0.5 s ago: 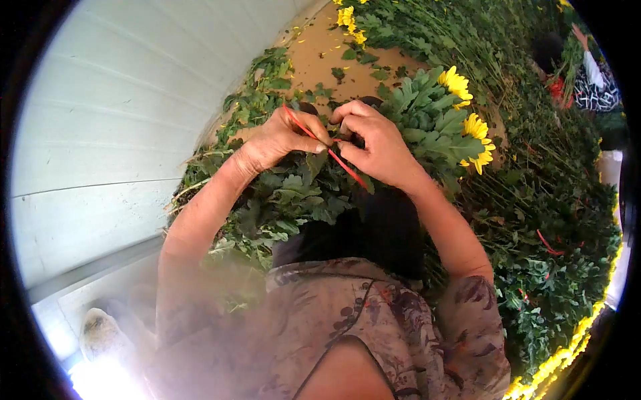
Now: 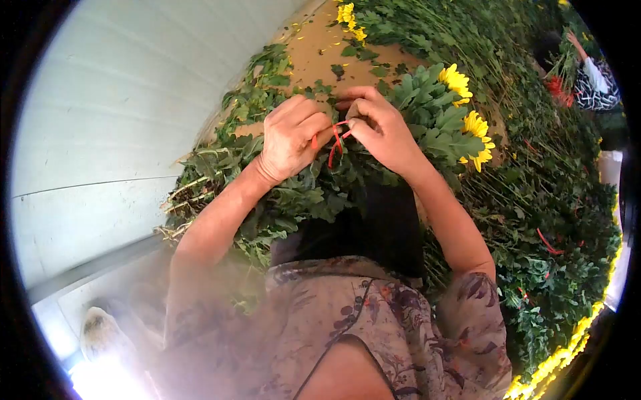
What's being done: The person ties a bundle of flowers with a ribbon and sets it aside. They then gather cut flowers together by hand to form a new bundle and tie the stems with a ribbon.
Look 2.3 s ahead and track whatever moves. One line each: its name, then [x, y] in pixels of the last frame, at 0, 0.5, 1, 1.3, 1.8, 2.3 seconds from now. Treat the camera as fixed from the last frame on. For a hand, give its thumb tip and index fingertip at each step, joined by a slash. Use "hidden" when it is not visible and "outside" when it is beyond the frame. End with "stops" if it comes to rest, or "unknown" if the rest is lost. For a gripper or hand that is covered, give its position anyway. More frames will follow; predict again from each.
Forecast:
red ribbon: [337, 136] [334, 153] [333, 155] [332, 159] [343, 141] [323, 146]
left hand: [330, 131]/[323, 127] [316, 143]/[300, 149] [324, 105]/[322, 129] [327, 108]/[322, 134] [336, 161]/[335, 153] [324, 143]/[329, 140]
right hand: [349, 125]/[349, 120] [357, 167]/[360, 162] [357, 191]/[359, 184] [355, 185]/[355, 175] [344, 156]/[344, 161] [339, 156]/[338, 150]

